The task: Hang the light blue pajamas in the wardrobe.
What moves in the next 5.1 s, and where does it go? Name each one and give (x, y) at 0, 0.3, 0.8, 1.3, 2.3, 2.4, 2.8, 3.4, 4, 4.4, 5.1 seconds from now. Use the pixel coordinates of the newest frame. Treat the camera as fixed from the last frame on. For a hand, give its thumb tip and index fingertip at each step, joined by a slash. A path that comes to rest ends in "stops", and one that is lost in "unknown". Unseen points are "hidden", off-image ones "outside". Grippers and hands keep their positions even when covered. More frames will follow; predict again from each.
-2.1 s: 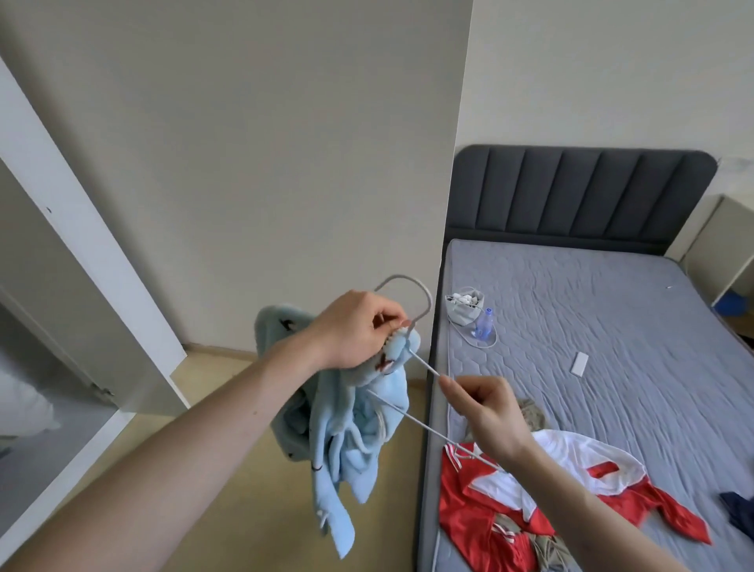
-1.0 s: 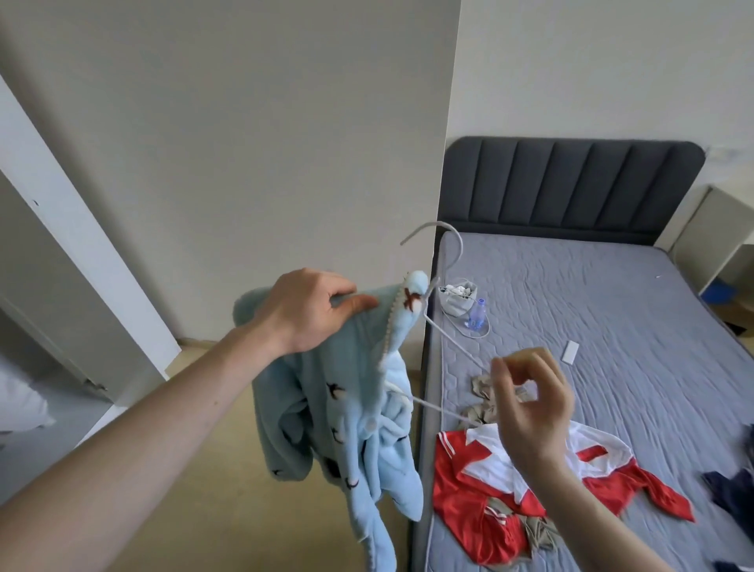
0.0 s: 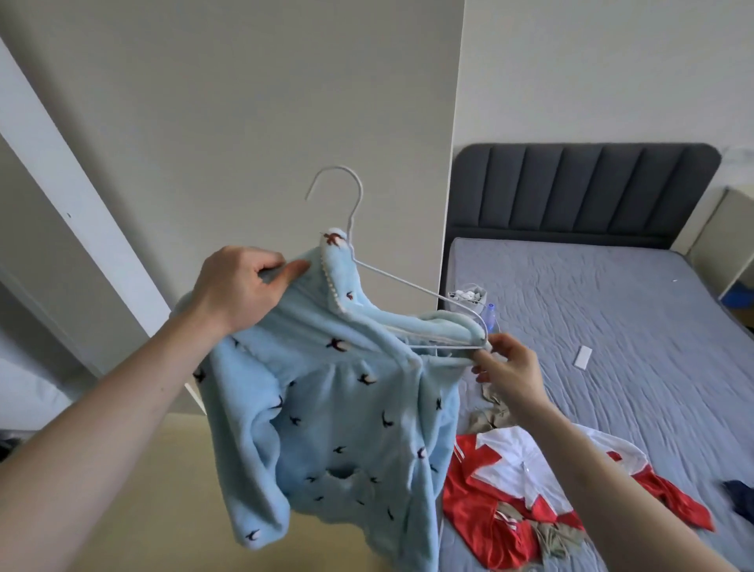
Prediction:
light blue pajama top: (342, 407) (362, 395) (386, 410) (422, 388) (336, 373) (303, 378) (162, 369) (60, 315) (11, 278) outside outside
white wire hanger: (355, 262) (360, 254) (395, 313) (399, 244) (285, 266) (247, 269) (80, 281) outside outside outside outside
left hand: (302, 262)/(256, 282) (304, 257)/(263, 286) (346, 313)/(310, 327) (364, 296)/(347, 319) (252, 304)/(223, 337) (211, 310)/(188, 341) (52, 322)/(53, 349) outside outside outside outside
right hand: (474, 352)/(475, 351) (498, 334)/(500, 325) (498, 298)/(493, 293) (437, 320)/(436, 304) (372, 292)/(393, 295) (340, 291)/(363, 293) (196, 295)/(215, 302) (84, 265)/(97, 277) (8, 248)/(20, 258) outside outside

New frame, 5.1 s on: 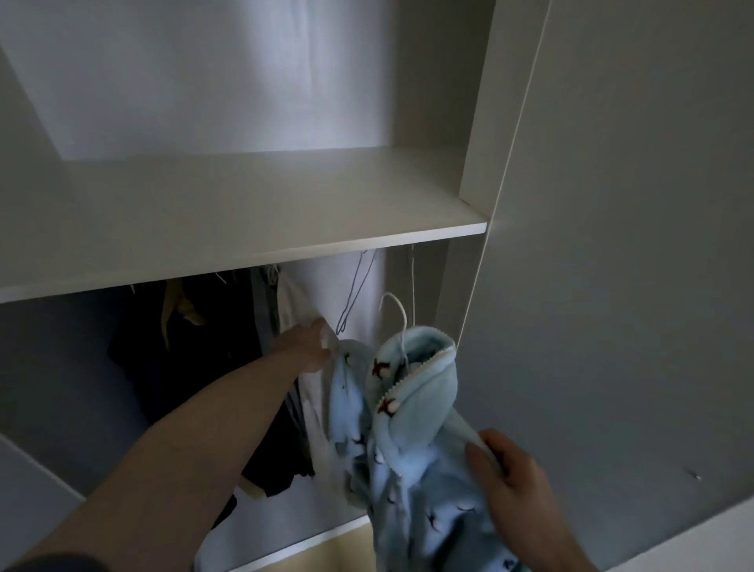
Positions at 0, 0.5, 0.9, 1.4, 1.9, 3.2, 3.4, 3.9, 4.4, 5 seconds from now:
light blue pajama top: (424, 472) (376, 475) (302, 475) (270, 428) (312, 398) (347, 347) stops
white wire hanger: (404, 344) (391, 342) (302, 332) (297, 276) hidden hidden hidden hidden hidden hidden
white notched wire hanger: (355, 292) (355, 292) (355, 292) (355, 292) (355, 292) (355, 292) (355, 292) (352, 295) (374, 293) (423, 406)
cream jacket: (312, 383) (305, 387) (289, 386) (276, 403) (291, 412) (303, 428) (309, 424) (310, 426) (315, 425) (308, 398)
left hand: (333, 347)/(322, 317) (304, 363)/(290, 357) (256, 359)/(257, 357) (250, 366)/(252, 359) (265, 362)/(260, 364) (289, 351)/(291, 332) (296, 352)/(296, 329) (301, 350)/(304, 343) (318, 344)/(323, 339) (345, 458)/(356, 436)
right hand: (467, 450)/(472, 467) (448, 445)/(456, 467) (357, 424)/(357, 447) (316, 350)/(306, 362) (322, 306)/(316, 317) (362, 313)/(371, 295) (378, 314)/(391, 293) (371, 314)/(358, 316) (372, 320)/(369, 318) (455, 522)/(449, 547)

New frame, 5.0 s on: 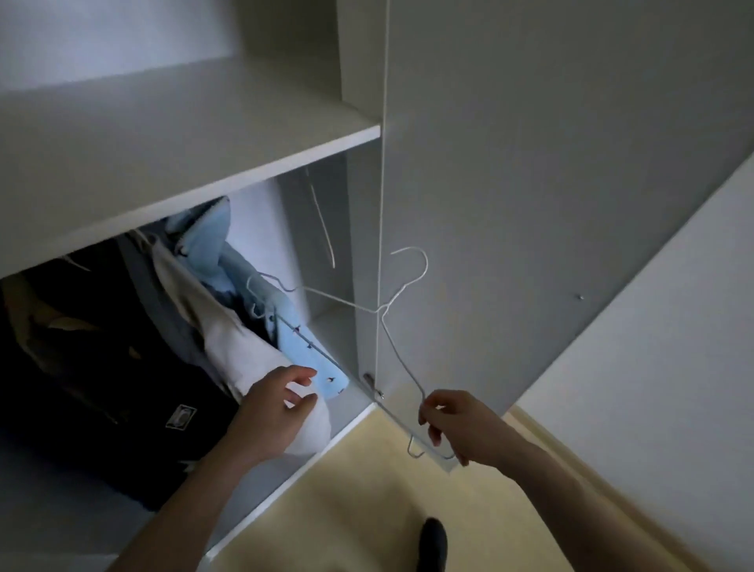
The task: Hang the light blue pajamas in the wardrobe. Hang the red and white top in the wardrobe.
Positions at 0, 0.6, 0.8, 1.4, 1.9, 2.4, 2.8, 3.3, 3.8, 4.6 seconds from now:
white notched wire hanger: (371, 324) outside outside hidden hidden hidden hidden hidden hidden hidden
left hand: (311, 397)/(315, 375) (540, 546)/(550, 494) outside unknown
right hand: (424, 407)/(424, 427) outside outside unknown

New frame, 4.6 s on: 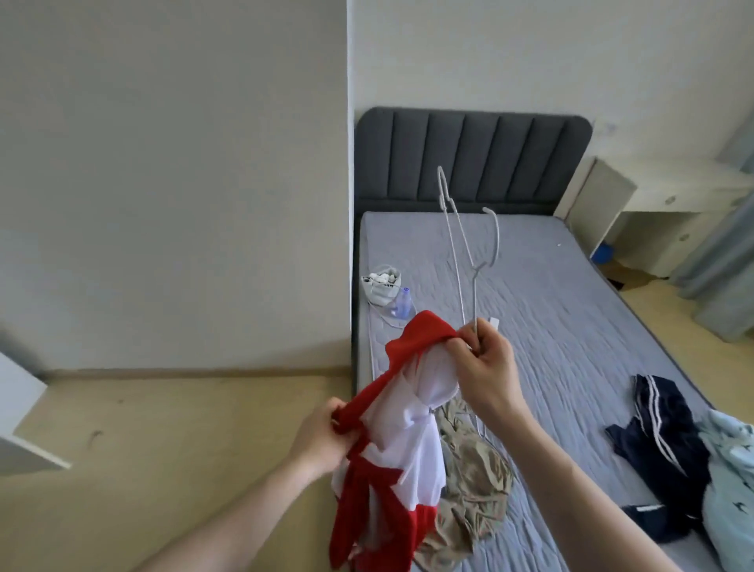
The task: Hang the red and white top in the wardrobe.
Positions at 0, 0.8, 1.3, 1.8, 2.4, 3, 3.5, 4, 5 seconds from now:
red and white zip top: (398, 442) (380, 455) (334, 479) (289, 469) (329, 444) (309, 413) (293, 414) (321, 416) (350, 445)
white notched wire hanger: (468, 265) (465, 338) (419, 349) (398, 390) (371, 370) (385, 344) (376, 309) (301, 290) (356, 333)
left hand: (359, 433)/(352, 426) (307, 363)/(312, 373) (316, 366)/(316, 371) (279, 357)/(291, 357) (356, 346)/(353, 370) (324, 327)/(320, 336) (307, 294)/(307, 308) (243, 297)/(232, 329) (310, 351)/(310, 370)
right hand: (453, 345)/(479, 354) (463, 393)/(490, 398) (452, 389)/(464, 426) (434, 407)/(451, 452) (385, 400)/(412, 438) (450, 379)/(439, 384) (358, 434)/(353, 408) (460, 402)/(439, 383) (397, 414)/(363, 390)

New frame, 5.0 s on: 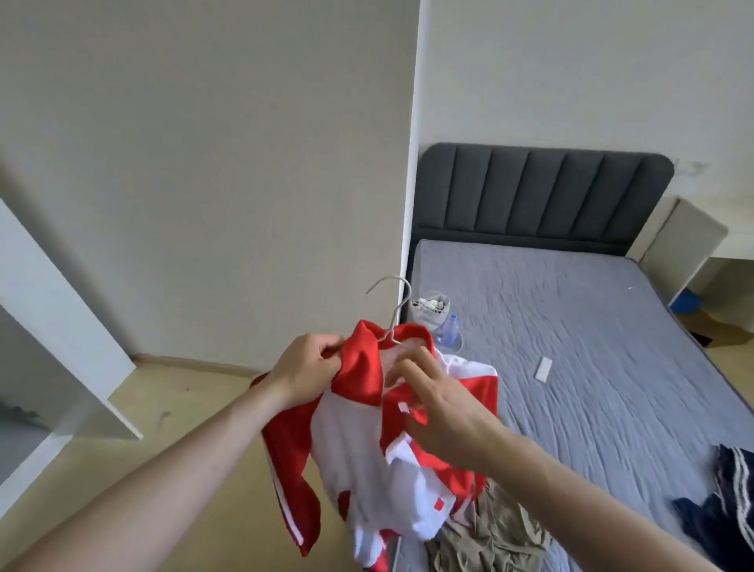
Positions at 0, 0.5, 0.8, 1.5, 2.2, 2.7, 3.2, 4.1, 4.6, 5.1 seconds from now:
red and white zip top: (377, 442) (357, 396) (297, 414) (68, 419) outside outside outside outside outside outside
white notched wire hanger: (391, 339) (343, 322) (260, 315) outside outside outside outside outside hidden hidden
left hand: (351, 348)/(349, 365) (309, 343)/(299, 369) (222, 336)/(215, 364) outside outside outside outside outside outside outside
right hand: (420, 414)/(391, 386) (433, 345)/(424, 320) (353, 319)/(360, 329) (50, 343)/(78, 348) outside outside outside outside outside outside

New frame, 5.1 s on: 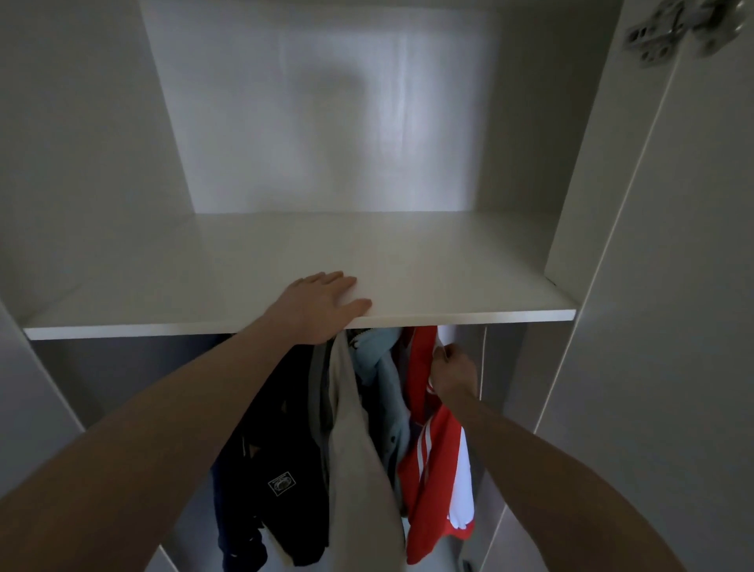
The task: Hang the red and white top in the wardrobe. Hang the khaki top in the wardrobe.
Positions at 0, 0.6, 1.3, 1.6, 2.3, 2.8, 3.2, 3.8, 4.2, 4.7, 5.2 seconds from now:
red and white zip top: (436, 448) (425, 449) (417, 454) (417, 454) (417, 454) (417, 454) (417, 454) (417, 454) hidden hidden hidden
copper wire hanger: (483, 360) (483, 360) (483, 360) (483, 360) (474, 360) (467, 387) (477, 512) hidden hidden hidden hidden
left hand: (370, 302)/(352, 276) (367, 299)/(353, 273) (367, 298)/(351, 275) (367, 297)/(353, 274) (367, 298)/(353, 275) (363, 300)/(352, 281) (354, 439)/(371, 416) outside unknown
right hand: (441, 350)/(438, 364) (414, 365)/(410, 380) (428, 383)/(430, 368) (479, 382)/(498, 361) (474, 377)/(464, 372) (476, 455)/(462, 463) outside unknown

